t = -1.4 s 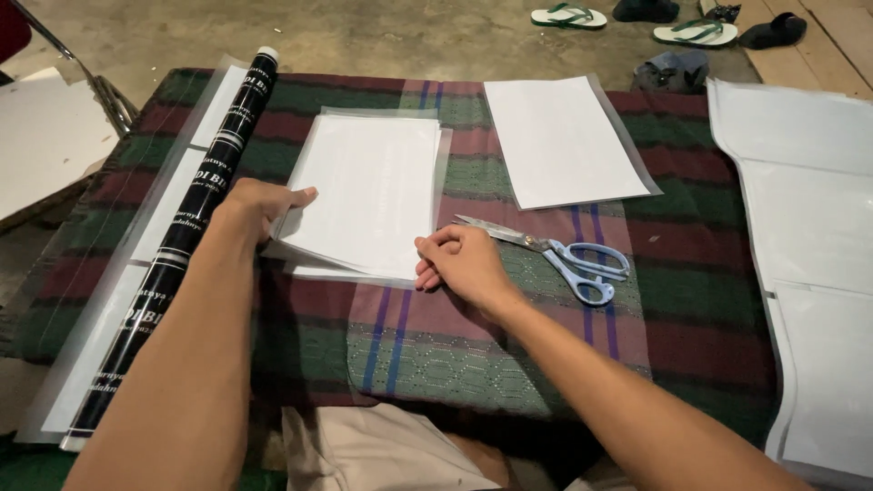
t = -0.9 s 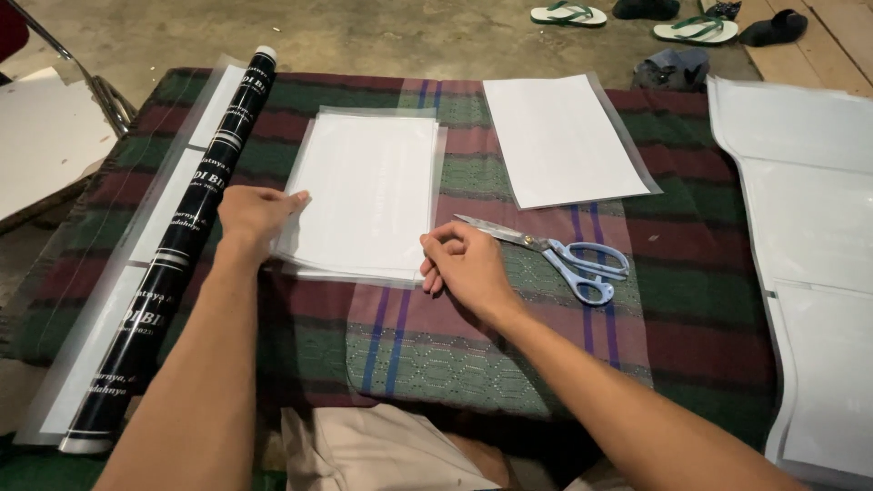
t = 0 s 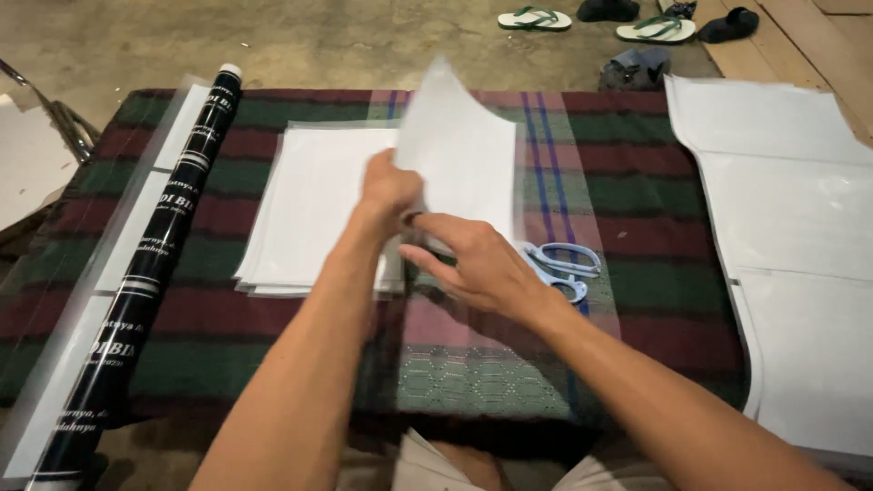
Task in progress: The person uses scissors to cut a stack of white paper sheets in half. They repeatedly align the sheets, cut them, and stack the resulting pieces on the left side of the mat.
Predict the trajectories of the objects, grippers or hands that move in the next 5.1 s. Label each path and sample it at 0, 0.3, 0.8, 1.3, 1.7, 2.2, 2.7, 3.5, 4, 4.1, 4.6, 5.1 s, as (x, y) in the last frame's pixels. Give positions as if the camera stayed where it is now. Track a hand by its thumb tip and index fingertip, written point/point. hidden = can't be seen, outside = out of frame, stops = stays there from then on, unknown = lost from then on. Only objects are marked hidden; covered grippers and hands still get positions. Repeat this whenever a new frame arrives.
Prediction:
laminated white paper sheet: (457, 161) (338, 181) (335, 202) stops
scissors with light blue handles: (546, 265) (546, 265) (546, 265) (546, 265) (546, 265) (546, 265) (542, 256) (576, 243) (593, 230) (598, 230) (690, 201) (678, 215)
left hand: (422, 184)/(414, 161) (314, 217)/(295, 192) (298, 225)/(275, 207) (292, 225)/(267, 206) (313, 227)/(297, 210) (412, 208)/(401, 193) (567, 256)/(562, 240) (559, 304)/(576, 256) (559, 294)/(626, 211) (568, 301)/(628, 213) (608, 262)/(627, 229) (617, 268)/(624, 262)
right hand: (401, 246)/(409, 231) (399, 266)/(392, 225) (370, 300)/(366, 257) (374, 293)/(369, 246) (370, 295)/(371, 238) (480, 241)/(484, 208) (710, 226)/(740, 208) (575, 267)/(587, 256) (578, 279)/(602, 244) (585, 277)/(606, 240) (645, 252)/(670, 221) (652, 261)/(664, 242)

